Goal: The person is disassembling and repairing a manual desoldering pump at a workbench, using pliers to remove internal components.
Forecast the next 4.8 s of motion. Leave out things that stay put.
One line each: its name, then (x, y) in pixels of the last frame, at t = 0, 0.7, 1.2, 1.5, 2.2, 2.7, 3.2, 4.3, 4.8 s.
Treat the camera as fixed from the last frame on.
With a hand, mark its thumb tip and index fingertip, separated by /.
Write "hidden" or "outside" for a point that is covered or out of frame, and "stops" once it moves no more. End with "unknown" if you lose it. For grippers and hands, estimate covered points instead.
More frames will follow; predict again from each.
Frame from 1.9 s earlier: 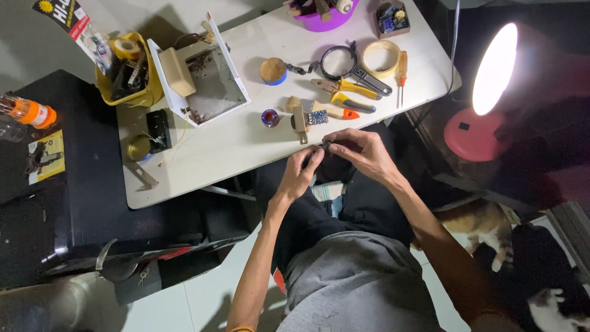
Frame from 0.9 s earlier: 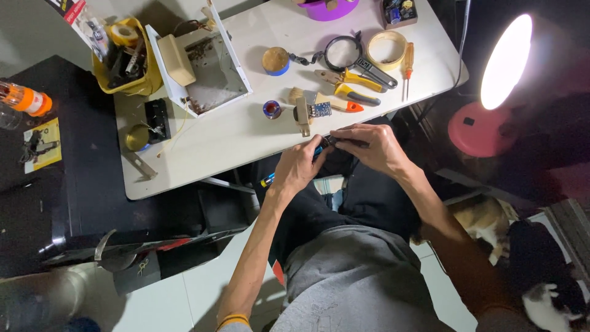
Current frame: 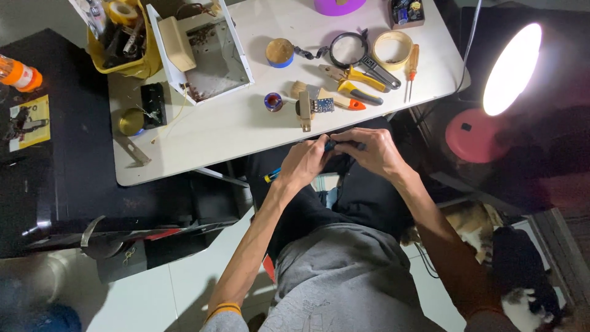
blue desoldering pump: (301, 161) (297, 167) (300, 166) (299, 166) (301, 170) stops
left hand: (330, 150)/(327, 145) (323, 162)/(319, 156) (327, 163)/(325, 154) (327, 165)/(326, 154) (326, 164)/(320, 167) (324, 167)/(323, 164) (324, 169)/(323, 159) (325, 169)/(324, 164) (327, 174)/(324, 172)
right hand: (337, 146)/(332, 138) (331, 153)/(329, 146) (336, 152)/(335, 145) (335, 153)/(335, 151) (333, 161)/(331, 151) (334, 162)/(332, 155) (333, 156)/(336, 161) (334, 158)/(353, 183) (340, 173)/(341, 169)

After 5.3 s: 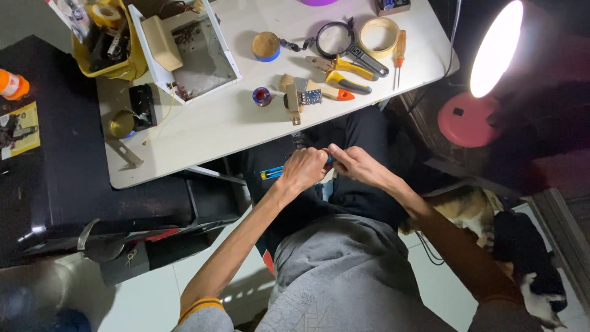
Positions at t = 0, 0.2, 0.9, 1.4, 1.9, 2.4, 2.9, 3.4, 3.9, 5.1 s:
left hand: (325, 162)/(320, 161) (328, 162)/(321, 162) (323, 164)/(317, 161) (320, 164)/(317, 156) (318, 162)/(321, 151) (322, 166)/(316, 165) (326, 169)/(308, 174) (324, 168)/(318, 166) (320, 166)/(313, 171) (308, 156)/(309, 154)
right hand: (329, 145)/(350, 172) (331, 155)/(337, 157) (330, 147)/(337, 158) (327, 145)/(338, 166) (330, 162)/(342, 162) (330, 161)/(336, 158) (332, 166)/(332, 157) (335, 167)/(342, 167) (328, 164)/(338, 159) (333, 167)/(333, 147)

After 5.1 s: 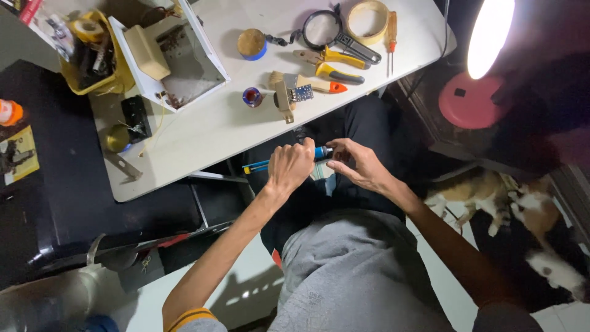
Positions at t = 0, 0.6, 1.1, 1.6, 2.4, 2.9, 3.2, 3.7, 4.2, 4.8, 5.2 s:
blue desoldering pump: (289, 160) (293, 162) (308, 183) (307, 193) (310, 181) (293, 170) (292, 168) (309, 176) (308, 174) (304, 162) (298, 151)
left hand: (304, 153)/(305, 152) (315, 150)/(306, 159) (334, 161)/(306, 167) (319, 172)/(302, 176) (331, 164)/(325, 174) (316, 151)/(311, 153) (313, 151)/(313, 160) (331, 170)/(323, 179) (334, 158)/(325, 170) (324, 156)/(316, 160) (272, 142)/(277, 121)
right hand: (329, 163)/(329, 143) (324, 146)/(319, 135) (326, 141)/(310, 143) (323, 149)/(304, 147) (327, 142)/(318, 151) (318, 132)/(339, 152) (318, 131)/(340, 155) (328, 142)/(350, 166) (332, 129)/(336, 147) (322, 149)/(308, 127) (328, 150)/(326, 136)

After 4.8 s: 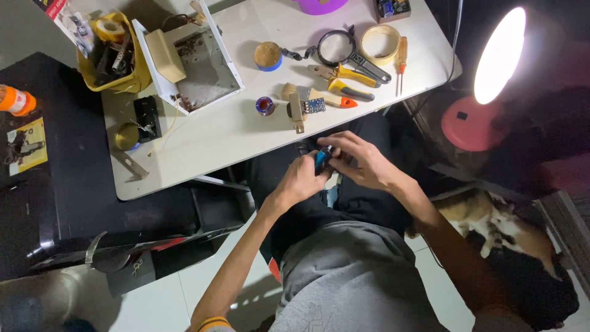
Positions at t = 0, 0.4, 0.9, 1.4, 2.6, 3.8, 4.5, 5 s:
blue desoldering pump: (312, 171) (307, 160) (268, 145) (278, 147) (270, 128) (289, 133) (299, 138) (305, 153)
left hand: (331, 167)/(322, 170) (284, 149)/(289, 129) (269, 131)/(273, 156) (278, 122)/(274, 147) (281, 101)/(282, 120) (281, 98)/(293, 121) (302, 107)/(291, 129) (317, 129)/(301, 151)
right hand: (332, 159)/(320, 137) (337, 161)/(336, 148) (293, 182)/(292, 177) (295, 182)/(296, 198) (311, 175)/(287, 187) (307, 162)/(299, 178) (306, 186)/(294, 193) (311, 204)/(301, 216)

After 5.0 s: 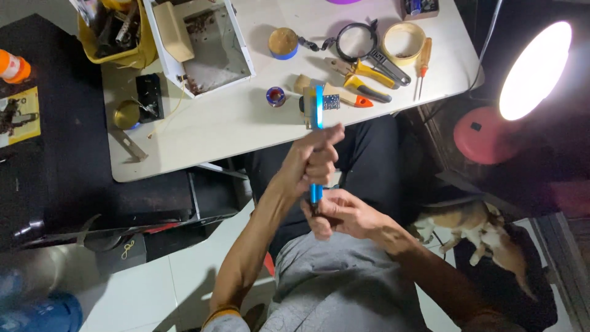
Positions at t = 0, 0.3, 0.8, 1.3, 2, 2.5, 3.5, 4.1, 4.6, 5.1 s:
blue desoldering pump: (318, 149) (323, 158) (298, 149) (261, 126) (265, 104) (296, 104) (309, 102) (300, 110) (270, 118) (258, 138)
yellow-handled pliers: (359, 77) (359, 77) (359, 77) (352, 77) (372, 147) (329, 188) (325, 188) (322, 187) (316, 163) (307, 158)
left hand: (333, 126)/(314, 147) (328, 132)/(314, 151) (316, 126)/(300, 146) (266, 96)/(265, 117) (277, 74)/(270, 101) (317, 73)/(300, 101) (332, 78)/(317, 102) (322, 80)/(311, 111) (274, 86)/(281, 111) (250, 109)/(262, 142)
right hand: (319, 203)/(308, 215) (323, 204)/(306, 241) (315, 189)/(318, 210) (348, 93)/(366, 82) (353, 154)/(356, 159) (328, 194)/(316, 197) (314, 192)/(323, 196) (309, 193)/(313, 198) (312, 167)/(310, 168) (297, 162)/(301, 171)

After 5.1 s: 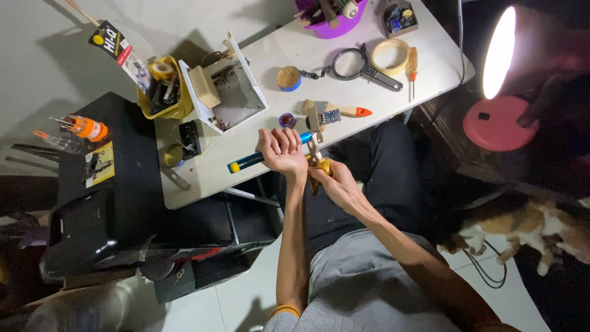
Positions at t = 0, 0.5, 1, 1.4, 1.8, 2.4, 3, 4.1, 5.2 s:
blue desoldering pump: (272, 152) (261, 147) (277, 145) (276, 149) (274, 154) (243, 155) (258, 153) (282, 137) (278, 141)
yellow-handled pliers: (318, 166) (315, 177) (312, 189) (309, 185) (306, 187) (323, 178) (350, 88) stops
left hand: (262, 130)/(276, 155) (261, 130)/(265, 152) (292, 142)/(288, 150) (291, 138)/(284, 157) (285, 135)/(280, 161) (233, 132)/(244, 156) (246, 130)/(253, 155) (287, 113)/(283, 140) (282, 119)/(279, 145)
right hand: (309, 170)/(314, 178) (303, 179)/(303, 180) (308, 184)/(324, 189) (302, 190)/(314, 194) (297, 195)/(304, 192) (317, 185)/(321, 193) (345, 100)/(355, 81) (312, 163)/(312, 178) (306, 175)/(307, 175)

